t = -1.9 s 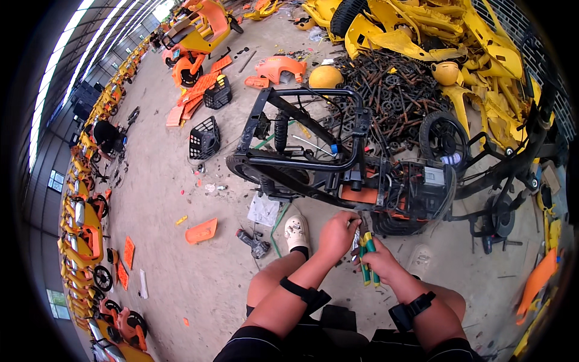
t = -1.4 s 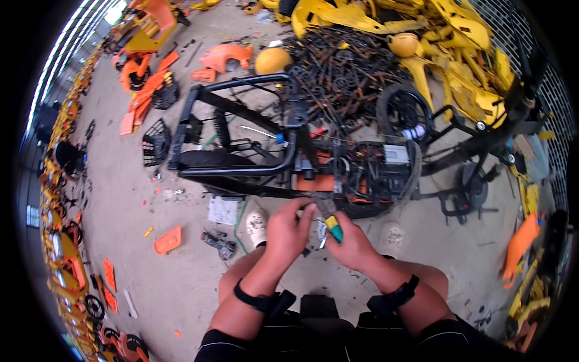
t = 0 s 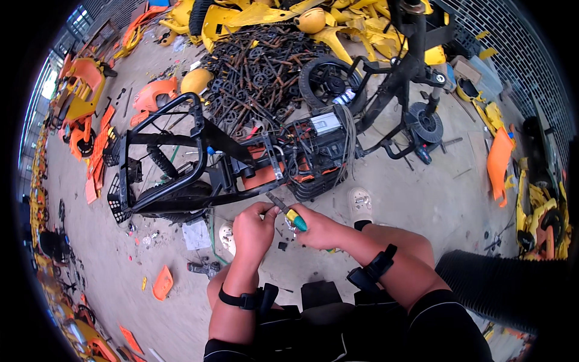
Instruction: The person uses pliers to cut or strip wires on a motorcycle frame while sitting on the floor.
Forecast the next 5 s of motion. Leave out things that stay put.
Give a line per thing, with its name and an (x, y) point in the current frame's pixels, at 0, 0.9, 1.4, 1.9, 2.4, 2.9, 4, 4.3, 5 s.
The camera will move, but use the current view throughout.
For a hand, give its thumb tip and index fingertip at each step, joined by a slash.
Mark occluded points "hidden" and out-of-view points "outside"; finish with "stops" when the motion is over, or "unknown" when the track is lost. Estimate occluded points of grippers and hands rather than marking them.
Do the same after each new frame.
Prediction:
green and yellow pliers: (291, 214) (299, 201) (278, 197) (273, 191) (275, 212) (280, 227) (288, 204) (276, 207) (284, 213)
short thin wire: (278, 211) (287, 195) (269, 190) (263, 187) (261, 207) (266, 226) (266, 200) (260, 190) (262, 196)
left hand: (276, 210)/(271, 208) (284, 191)/(285, 191) (264, 188)/(265, 189) (261, 187)/(259, 180) (258, 206)/(256, 206) (260, 223)/(257, 225) (262, 204)/(260, 194) (260, 198)/(263, 178) (258, 197)/(265, 188)
right hand: (299, 235)/(290, 212) (311, 221)/(304, 189) (291, 215)/(282, 186) (283, 208)/(276, 177) (278, 229)/(273, 202) (280, 241)/(277, 226) (292, 215)/(282, 199) (276, 219)/(267, 204) (279, 224)/(277, 206)

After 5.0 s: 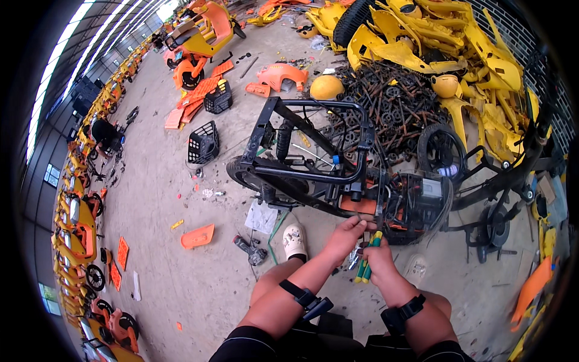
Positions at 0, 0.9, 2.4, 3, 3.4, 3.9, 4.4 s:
green and yellow pliers: (372, 246) (389, 249) (375, 230) (360, 263) (371, 258) (383, 239) (391, 234)
short thin wire: (366, 224) (361, 215) (359, 217) (342, 258) (360, 249) (362, 237) (362, 227)
left hand: (365, 223)/(371, 218) (360, 225)/(364, 220) (360, 220)/(360, 207) (350, 257)/(367, 236) (356, 246)/(376, 226) (368, 224)/(382, 204) (364, 216)/(372, 193)
right hand: (364, 253)/(368, 237) (382, 268)/(376, 251) (381, 248)/(380, 223) (364, 279)/(361, 262) (376, 274)/(372, 253) (383, 258)/(374, 245) (393, 253)/(383, 237)

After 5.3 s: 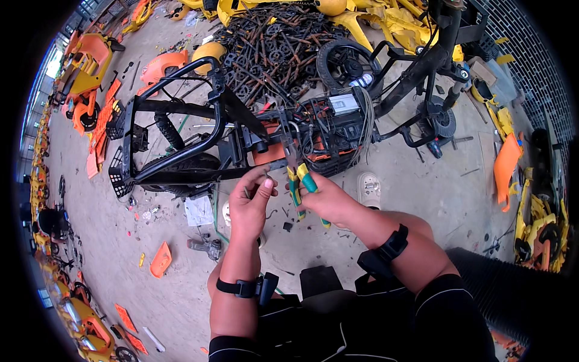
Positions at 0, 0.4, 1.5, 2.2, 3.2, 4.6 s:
short thin wire: (273, 184) (276, 176) (280, 173) (292, 173) (287, 181) hidden
left hand: (270, 182)/(265, 167) (275, 180)/(272, 172) (279, 172)/(275, 172) (289, 171)/(284, 172) (285, 182)/(283, 183) (276, 173)/(273, 174)
right hand: (302, 200)/(290, 179) (301, 195)/(292, 165) (301, 198)/(290, 165) (311, 197)/(299, 168) (308, 204)/(300, 180) (300, 186)/(300, 176)

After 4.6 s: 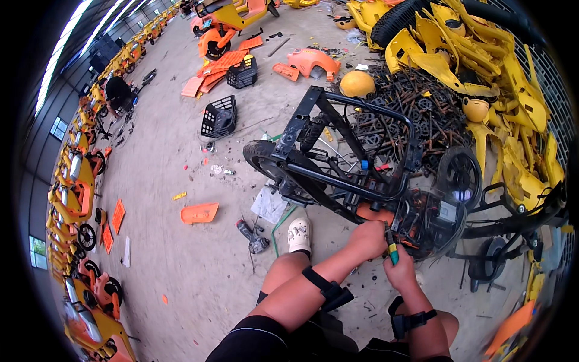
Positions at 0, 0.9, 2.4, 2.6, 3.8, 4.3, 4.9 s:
green and yellow pliers: (392, 247) (387, 269) (401, 266) (400, 261) (398, 253) (383, 265) (384, 270)
short thin wire: hidden (378, 256) (382, 257) (386, 251) (383, 232) (366, 246) (376, 263)
left hand: (383, 238)/(378, 236) (369, 261)/(371, 254) (384, 246)/(384, 249) (389, 246)/(388, 247) (384, 228)/(385, 230) (368, 245)/(372, 240) (372, 266)/(373, 265)
right hand: (388, 257)/(392, 250) (377, 282)/(382, 275) (399, 279)/(404, 267) (399, 275)/(404, 263) (396, 266)/(401, 260) (386, 284)/(386, 268) (384, 290)/(384, 271)

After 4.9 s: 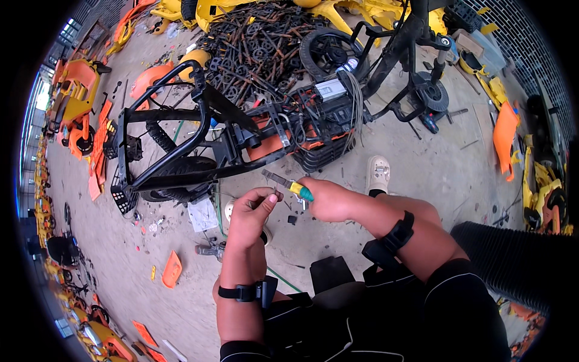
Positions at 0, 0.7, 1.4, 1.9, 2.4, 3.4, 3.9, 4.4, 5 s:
green and yellow pliers: (296, 188) (298, 177) (286, 176) (288, 173) (286, 185) (301, 174) (293, 181) (282, 175) (283, 192)
short thin wire: (275, 190) (270, 181) (264, 170) (268, 167) (264, 181) (267, 179) (263, 162) (266, 161) (267, 185)
left hand: (273, 197)/(276, 194) (270, 189)/(270, 187) (264, 172)/(265, 172) (267, 169)/(264, 173) (263, 183)/(261, 185) (265, 184)/(262, 184) (260, 166)/(257, 167) (265, 161)/(262, 162) (265, 187)/(262, 187)
right hand: (313, 205)/(300, 188) (314, 191)/(306, 176) (303, 188)/(288, 167) (303, 186)/(287, 166) (294, 200)/(290, 185) (300, 193)/(300, 188) (299, 196)/(294, 191) (292, 192)/(284, 188) (287, 208)/(286, 201)

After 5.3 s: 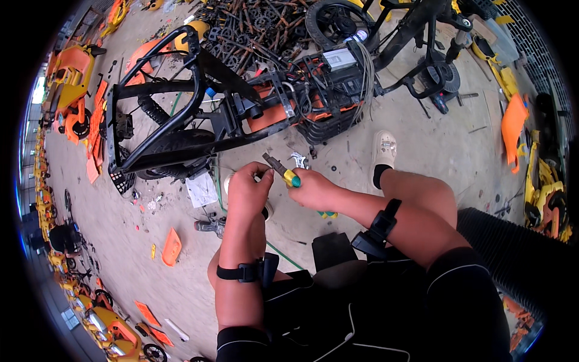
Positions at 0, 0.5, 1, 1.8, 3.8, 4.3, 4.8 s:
green and yellow pliers: (289, 176) (313, 161) (303, 165) (294, 167) (308, 113) (296, 156) (296, 165)
short thin wire: (271, 169) (273, 166) (276, 154) (277, 157) (264, 150) (253, 134) (269, 158)
left hand: (271, 173)/(267, 173) (273, 170)/(268, 172) (275, 156)/(270, 156) (278, 157)/(273, 158) (252, 126)/(255, 112) (248, 130)/(254, 120) (272, 155)/(262, 157)
right hand: (290, 192)/(293, 186) (309, 175)/(309, 171) (306, 179)/(308, 175) (301, 181)/(297, 177) (312, 141)/(286, 120) (309, 177)/(293, 158) (309, 189)/(294, 168)

